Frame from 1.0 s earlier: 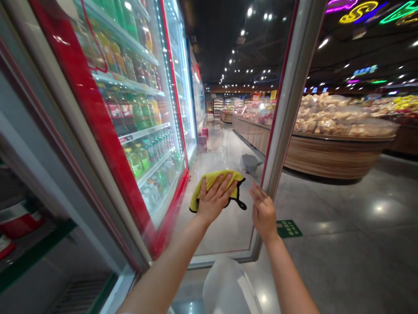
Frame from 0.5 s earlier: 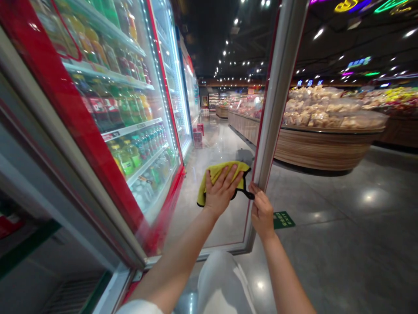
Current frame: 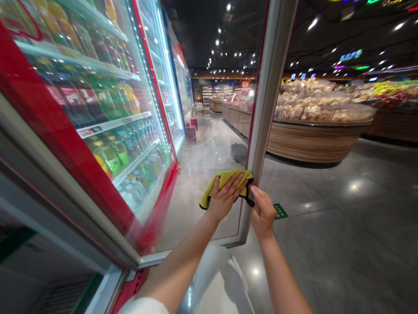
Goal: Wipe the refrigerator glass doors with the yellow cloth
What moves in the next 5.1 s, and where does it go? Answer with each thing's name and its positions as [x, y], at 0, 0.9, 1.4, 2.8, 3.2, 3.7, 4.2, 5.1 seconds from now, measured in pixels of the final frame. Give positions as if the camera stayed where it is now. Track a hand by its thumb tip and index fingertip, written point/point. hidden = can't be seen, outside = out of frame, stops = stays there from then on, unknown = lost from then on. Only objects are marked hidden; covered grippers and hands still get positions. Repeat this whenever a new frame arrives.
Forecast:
yellow cloth with black trim: [226, 186] [212, 192] [190, 199] [135, 218] [134, 226] [145, 232] [139, 228] [137, 224]
red-framed glass refrigerator door: [170, 113] [174, 120] [163, 115] [163, 128] [165, 131] [163, 133] [169, 155] [181, 155]
left hand: [235, 192]/[246, 182] [217, 199]/[228, 189] [197, 204]/[207, 195] [147, 224]/[143, 207] [141, 235]/[141, 216] [155, 234]/[154, 221] [150, 231]/[143, 219] [149, 224]/[130, 218]
right hand: [258, 201]/[249, 187] [246, 211]/[237, 198] [228, 213]/[218, 201] [190, 223]/[168, 213] [191, 221]/[171, 210] [194, 206]/[172, 199] [190, 204]/[179, 197] [199, 217]/[187, 216]

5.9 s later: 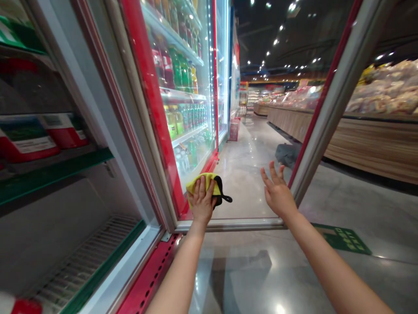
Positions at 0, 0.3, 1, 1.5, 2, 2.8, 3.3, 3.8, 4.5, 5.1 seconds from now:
yellow cloth with black trim: [205, 188] [233, 179] [240, 175] [254, 179] [267, 182] [276, 183] [271, 185] [230, 191] [210, 209] [194, 213]
red-framed glass refrigerator door: [235, 100] [227, 96] [224, 83] [225, 95] [231, 99] [235, 105] [234, 106] [227, 107] [241, 111] [233, 116]
left hand: [214, 196]/[214, 179] [240, 187]/[244, 170] [245, 181]/[258, 167] [259, 184]/[274, 174] [270, 188]/[290, 179] [279, 189]/[296, 183] [278, 191]/[293, 186] [240, 200]/[240, 185] [217, 213]/[209, 199] [198, 200]/[182, 198]
right hand: [269, 188]/[262, 170] [275, 185]/[264, 168] [288, 183]/[277, 166] [302, 186]/[287, 176] [313, 188]/[298, 182] [321, 192]/[306, 177] [309, 192]/[293, 179] [290, 198]/[276, 182] [262, 206]/[247, 189] [253, 207]/[246, 192]

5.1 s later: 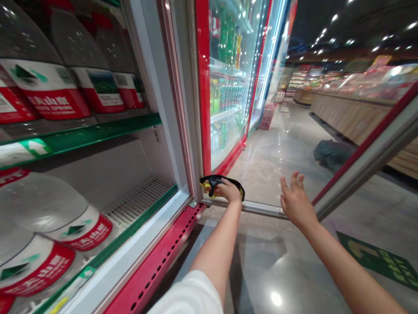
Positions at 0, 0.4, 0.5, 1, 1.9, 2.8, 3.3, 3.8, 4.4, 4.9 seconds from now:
yellow cloth with black trim: [221, 187] [218, 191] [220, 196] [222, 166] [220, 206] [220, 185] [260, 196] [289, 211] [283, 210] [310, 194]
red-framed glass refrigerator door: [287, 87] [286, 87] [286, 85] [290, 86] [287, 95] [276, 95] [271, 94] [274, 98] [282, 94] [284, 94]
left hand: [226, 176]/[211, 171] [228, 186]/[221, 176] [224, 187]/[219, 180] [232, 171]/[226, 155] [224, 212]/[233, 202] [223, 191]/[227, 179] [266, 203]/[281, 201] [302, 225]/[314, 225] [294, 221]/[308, 220] [319, 208]/[338, 202]
right hand: [283, 195]/[284, 177] [283, 196]/[285, 180] [284, 197]/[285, 180] [287, 194]/[283, 174] [292, 192]/[283, 171] [293, 188]/[281, 169] [336, 197]/[315, 180] [348, 205]/[327, 191] [359, 203]/[336, 192] [369, 202]/[346, 188]

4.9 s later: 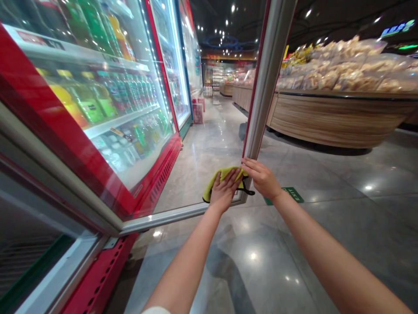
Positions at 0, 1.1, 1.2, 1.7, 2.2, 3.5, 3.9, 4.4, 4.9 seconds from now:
yellow cloth with black trim: [224, 181] [165, 176] [172, 189] [121, 204] [46, 188] [162, 233] [133, 241] [191, 226] [167, 229]
red-framed glass refrigerator door: [157, 96] [151, 78] [149, 78] [168, 88] [159, 92] [166, 108] [167, 112] stops
left hand: [232, 190]/[241, 180] [185, 182]/[175, 166] [188, 192]/[183, 176] [139, 199]/[108, 192] [73, 195]/[36, 173] [162, 243]/[172, 228] [137, 245]/[144, 232] [186, 235]/[196, 226] [170, 236]/[176, 225]
right hand: [252, 173]/[238, 169] [249, 172]/[236, 166] [248, 173]/[235, 166] [245, 175]/[235, 169] [244, 178]/[233, 170] [246, 172]/[237, 168] stops

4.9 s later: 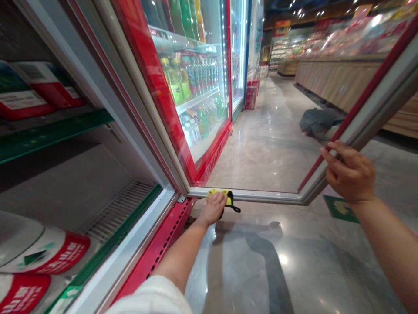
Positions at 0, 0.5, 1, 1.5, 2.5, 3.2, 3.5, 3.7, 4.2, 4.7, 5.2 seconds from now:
yellow cloth with black trim: [221, 199] [195, 197] [243, 203] [284, 205] [326, 193] [304, 200] [305, 199] [325, 177] [382, 160] [408, 172] outside
red-framed glass refrigerator door: [248, 83] [245, 83] [241, 87] [249, 78] [273, 63] [288, 82] [295, 61] [295, 61] outside outside hidden
left hand: [223, 205]/[228, 198] [197, 203]/[204, 195] [242, 210]/[254, 205] [288, 212]/[301, 208] [321, 201]/[351, 202] [311, 207]/[327, 206] [314, 205]/[328, 203] [319, 187]/[344, 180] [387, 167]/outside outside unknown
right hand: [329, 162]/[319, 153] [328, 164]/[316, 152] [340, 169]/[320, 155] [343, 169]/[321, 155] [353, 178]/[332, 170] [380, 186]/[351, 177] [368, 211]/[354, 206] [358, 201]/[349, 199] [402, 180]/[394, 161] [406, 165]/[400, 140] outside

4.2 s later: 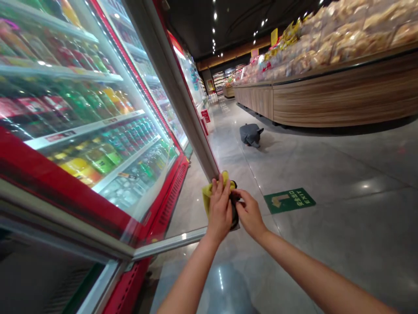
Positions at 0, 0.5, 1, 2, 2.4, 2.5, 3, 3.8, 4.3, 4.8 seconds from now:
yellow cloth with black trim: [220, 198] [221, 208] [216, 230] hidden hidden hidden hidden hidden hidden outside
red-framed glass refrigerator door: [118, 131] [57, 100] [13, 70] hidden hidden hidden hidden outside stops
left hand: [227, 200]/[230, 180] [203, 200]/[198, 179] [184, 252]/[155, 209] unknown
right hand: [237, 205]/[230, 194] [219, 204]/[221, 185] [219, 206]/[210, 184] unknown

